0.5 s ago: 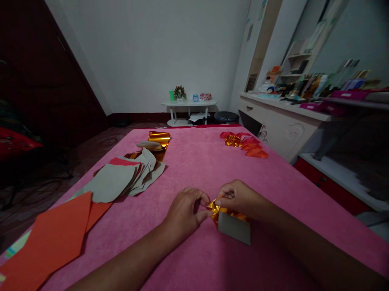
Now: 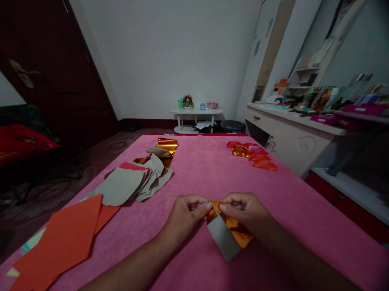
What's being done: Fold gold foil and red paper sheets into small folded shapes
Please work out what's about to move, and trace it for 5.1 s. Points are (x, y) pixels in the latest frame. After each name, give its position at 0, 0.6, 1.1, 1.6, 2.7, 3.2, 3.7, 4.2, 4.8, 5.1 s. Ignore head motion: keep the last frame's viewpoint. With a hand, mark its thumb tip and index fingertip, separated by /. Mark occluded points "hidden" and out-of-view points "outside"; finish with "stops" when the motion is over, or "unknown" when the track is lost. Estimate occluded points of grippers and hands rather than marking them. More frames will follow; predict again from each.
gold foil paper with gray backing: (227, 229) (222, 233) (219, 233) (218, 232) (218, 231) (215, 236) (197, 235) (203, 234) (206, 238) (207, 236)
left hand: (214, 205)/(213, 214) (214, 207)/(214, 213) (218, 216)/(212, 225) (217, 215)/(202, 235) (214, 212)/(204, 231) (212, 204)/(200, 223) (205, 200)/(195, 215) (219, 203)/(209, 213) (210, 222)/(211, 219) (206, 269)/(209, 253)
right hand: (219, 206)/(222, 212) (215, 215)/(223, 221) (213, 227)/(226, 230) (210, 233)/(219, 234) (210, 227)/(219, 229) (220, 208)/(226, 224) (218, 227)/(206, 228) (218, 227)/(211, 225) (219, 243)/(214, 251) (219, 250)/(215, 260)

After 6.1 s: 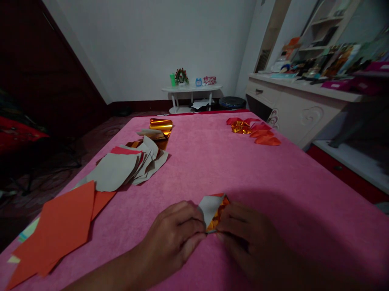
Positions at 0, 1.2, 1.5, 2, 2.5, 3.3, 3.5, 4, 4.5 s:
gold foil paper with gray backing: (213, 213) (211, 216) (210, 216) (210, 216) (210, 215) (212, 215) (214, 215) (203, 210) (205, 206)
left hand: (205, 233)/(209, 235) (202, 242)/(206, 248) (200, 246)/(206, 251) (204, 251)/(212, 240) (209, 255)/(214, 243) (209, 250)/(214, 251) (206, 250)/(213, 249) (197, 242)/(209, 230) (210, 235)/(214, 232)
right hand: (224, 233)/(216, 238) (223, 229)/(219, 233) (223, 230)/(221, 235) (223, 229)/(222, 233) (223, 229)/(217, 233) (227, 234)/(219, 236) (228, 246)/(215, 243) (219, 218)/(218, 223) (224, 204)/(220, 210)

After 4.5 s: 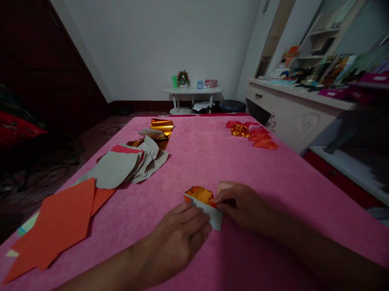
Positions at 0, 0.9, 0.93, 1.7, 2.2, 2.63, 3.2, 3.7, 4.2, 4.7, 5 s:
left hand: (208, 233)/(211, 231) (220, 231)/(218, 221) (219, 228)/(218, 220) (206, 216)/(206, 220) (205, 216)/(204, 219) (207, 217)/(213, 215) (212, 217)/(213, 221) (211, 216)/(216, 220) (187, 197)/(196, 193) (191, 215)/(200, 210) (197, 206)/(199, 207)
right hand: (222, 205)/(217, 210) (226, 207)/(217, 210) (226, 207)/(217, 210) (227, 207)/(216, 209) (224, 209)/(216, 209) (223, 210)/(216, 210) (224, 207)/(217, 209) (230, 210)/(221, 210) (216, 214)/(213, 216) (223, 201)/(219, 206) (221, 206)/(217, 207)

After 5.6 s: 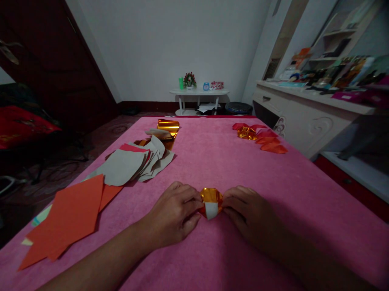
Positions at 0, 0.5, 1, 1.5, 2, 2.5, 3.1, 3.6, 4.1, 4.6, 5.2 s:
gold foil paper with gray backing: (210, 202) (211, 195) (211, 195) (208, 193) (207, 188) (205, 190) (211, 181) (207, 181) stops
left hand: (200, 216)/(207, 210) (201, 196)/(200, 205) (200, 195)/(197, 200) (202, 192)/(199, 190) (199, 175)/(197, 189) (203, 180)/(202, 193) (202, 180)/(205, 174) (199, 183)/(206, 175) (197, 180)/(198, 175) (197, 178)/(191, 184) (198, 177)/(196, 185)
right hand: (227, 207)/(223, 210) (226, 199)/(229, 207) (225, 195)/(230, 203) (217, 193)/(218, 194) (213, 183)/(214, 192) (209, 185)/(212, 191) (220, 177)/(222, 173) (218, 177)/(219, 177) (220, 181)/(216, 180) (217, 179)/(220, 187) (218, 180)/(217, 184)

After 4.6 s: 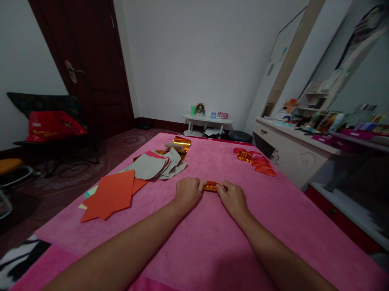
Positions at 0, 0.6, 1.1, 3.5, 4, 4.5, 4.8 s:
gold foil paper with gray backing: (210, 187) (211, 187) (212, 187) (212, 174) (212, 177) (213, 179) (215, 179)
left hand: (205, 182)/(198, 188) (206, 181)/(203, 189) (206, 180)/(202, 189) (214, 178)/(211, 185) (213, 183)/(211, 186) (210, 183)/(211, 185) (211, 186)/(210, 185)
right hand: (220, 185)/(221, 192) (220, 185)/(219, 191) (221, 183)/(218, 190) (219, 181)/(221, 176) (222, 181)/(220, 183) (227, 178)/(224, 188) (225, 180)/(231, 192)

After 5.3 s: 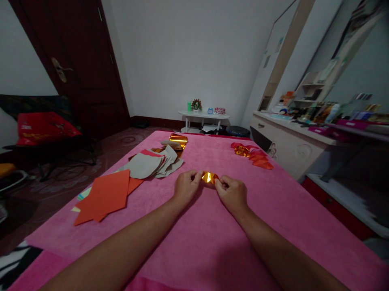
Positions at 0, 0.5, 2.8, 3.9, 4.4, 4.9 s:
gold foil paper with gray backing: (208, 178) (207, 181) (212, 179) (241, 153) (237, 153) (237, 153)
left hand: (202, 172)/(199, 183) (201, 171)/(200, 182) (213, 185)/(208, 190) (209, 183)/(210, 186) (203, 178)/(207, 176) (135, 207)/(142, 185)
right hand: (218, 180)/(221, 189) (215, 181)/(216, 189) (223, 178)/(220, 190) (249, 153)/(251, 155) (209, 170)/(205, 166) (195, 184)/(193, 184)

